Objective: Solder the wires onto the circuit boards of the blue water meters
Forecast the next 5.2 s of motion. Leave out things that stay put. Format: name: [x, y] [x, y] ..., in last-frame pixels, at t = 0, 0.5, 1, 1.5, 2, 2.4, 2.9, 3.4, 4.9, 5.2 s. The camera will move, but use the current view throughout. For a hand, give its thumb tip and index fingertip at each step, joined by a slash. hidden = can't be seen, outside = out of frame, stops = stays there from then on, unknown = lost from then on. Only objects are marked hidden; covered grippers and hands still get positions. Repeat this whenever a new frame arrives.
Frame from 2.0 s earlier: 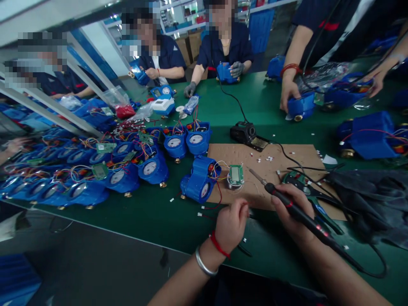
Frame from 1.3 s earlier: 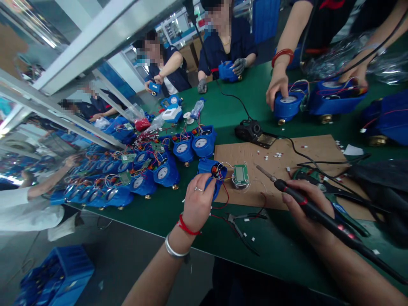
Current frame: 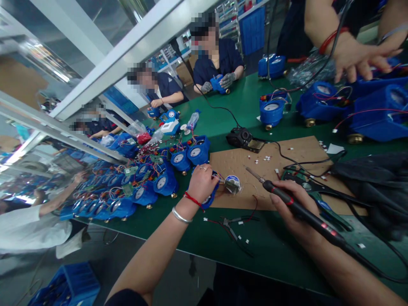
black and red soldering iron: [297, 208] [300, 201] [263, 138] [256, 138] stops
green wire stripper: [307, 184] [307, 184] [307, 184] [307, 184] [307, 184] [309, 190] [262, 209] [261, 200] [275, 215] [276, 215]
green circuit board with LCD: [232, 186] [220, 206] stops
thin red and black wire lead: [215, 180] [192, 173] [216, 213] [225, 200] [244, 204] [251, 202] [244, 203] [251, 200] [249, 205] [248, 205]
left hand: [218, 176]/[215, 176] [199, 159]/[205, 158] [213, 207]/[221, 206] [228, 202]/[233, 198] [240, 207]/[244, 206] [244, 204]/[245, 210] [244, 201]/[248, 204] [249, 200]/[254, 204] [246, 202]/[247, 209] [246, 203]/[247, 208]
right hand: [272, 197]/[274, 185] [276, 192]/[283, 183] [255, 129]/[257, 129] [240, 168]/[235, 169] [251, 199]/[247, 200] [321, 206]/[332, 185] [269, 234]/[260, 207] [262, 219]/[259, 208] [286, 246]/[267, 236] [283, 242]/[272, 241]

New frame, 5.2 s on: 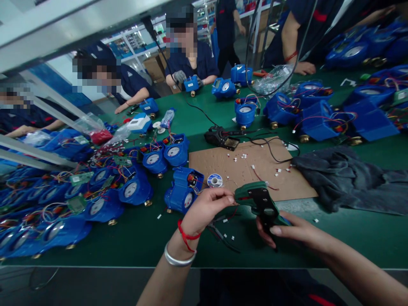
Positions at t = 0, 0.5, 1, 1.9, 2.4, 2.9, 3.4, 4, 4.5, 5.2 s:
black and red soldering iron: [237, 136] [237, 136] [237, 136] [246, 134] [298, 153] [299, 171] [300, 171] [301, 170] [300, 172] [303, 171]
green wire stripper: [263, 207] [281, 189] [286, 178] [263, 176] stops
thin red and black wire lead: [235, 201] [237, 198] [239, 193] stops
left hand: [236, 199]/[236, 205] [237, 196]/[240, 200] [238, 194]/[242, 195] [236, 197]/[237, 193] [238, 191]/[238, 192] [238, 190]/[237, 191] [238, 188]/[237, 190] [239, 188]/[239, 190] [239, 190]/[240, 193] [239, 191]/[240, 194]
right hand: [272, 231]/[260, 232] [283, 213]/[276, 206] [286, 181]/[287, 167] [227, 136]/[227, 135] [269, 153]/[270, 154] [274, 178]/[278, 179] [274, 180]/[277, 182] [276, 178]/[279, 179] [274, 179]/[277, 181] [279, 177]/[279, 175]

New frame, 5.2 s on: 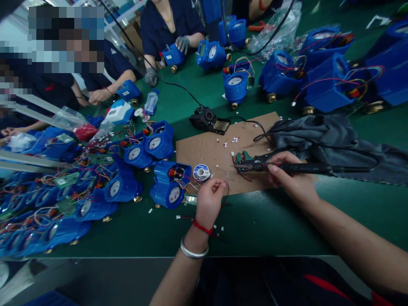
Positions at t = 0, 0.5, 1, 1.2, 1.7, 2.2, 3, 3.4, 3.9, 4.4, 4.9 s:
black and red soldering iron: [291, 168] [226, 186] [200, 184] [193, 166] [193, 155] [200, 181] [202, 173] [202, 170] [200, 172] [230, 179] [237, 182]
green circuit board with LCD: [191, 200] [191, 200] [197, 196] [199, 179] [202, 174] [198, 176] [199, 172] [199, 171] [196, 170] stops
thin red and black wire lead: [227, 186] [158, 194] [150, 200] [179, 199] [191, 182] [192, 188] [192, 184] stops
left hand: [225, 184]/[226, 186] [154, 195]/[160, 193] [146, 203]/[155, 199] [174, 200]/[180, 197] [194, 191]/[189, 177] [195, 198]/[194, 178] [188, 183]/[193, 179] [189, 184]/[195, 179] [187, 184]/[194, 181] stops
right hand: [268, 167]/[269, 164] [220, 196]/[212, 181] [200, 188]/[187, 172] [194, 167]/[176, 153] [190, 159]/[179, 147] [200, 186]/[190, 172] [205, 176]/[188, 165] [204, 175]/[188, 165] [195, 179]/[186, 164] [223, 180]/[222, 171] [229, 181]/[226, 176]

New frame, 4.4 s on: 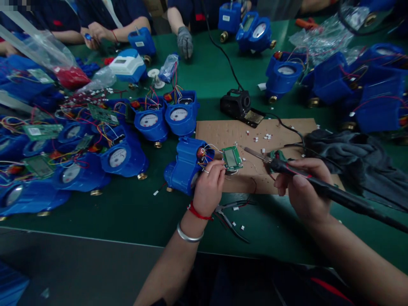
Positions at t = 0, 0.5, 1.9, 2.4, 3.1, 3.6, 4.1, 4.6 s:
black and red soldering iron: [307, 178] [308, 183] [296, 195] [300, 193] [286, 193] [255, 180] [257, 181] [258, 182]
thin red and black wire lead: [226, 170] [225, 169] [225, 169] [224, 169] [223, 170] [224, 185] [233, 194] [227, 173]
left hand: [224, 171]/[228, 172] [224, 171]/[228, 172] [223, 171]/[228, 172] [223, 172]/[227, 172] [222, 173]/[227, 172] [223, 198]/[218, 185] [233, 196]/[237, 191] [227, 174]/[231, 168]
right hand: [294, 178]/[293, 166] [292, 180]/[287, 174] [273, 192]/[273, 182] [283, 191]/[282, 177] [262, 186]/[266, 175] [247, 178]/[242, 163] [249, 180]/[245, 165] [250, 181]/[247, 165]

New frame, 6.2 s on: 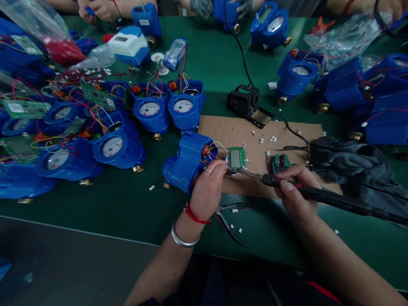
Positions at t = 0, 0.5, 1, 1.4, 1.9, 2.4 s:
black and red soldering iron: hidden hidden [301, 188] [315, 179] [340, 109] [280, 93]
thin red and black wire lead: [228, 168] [228, 168] [228, 168] [227, 168] [229, 167] [225, 176]
left hand: [223, 172]/[232, 169] [222, 172]/[232, 168] [223, 171]/[232, 168] [223, 171]/[232, 168] [226, 172]/[234, 169] [203, 191]/[202, 171]

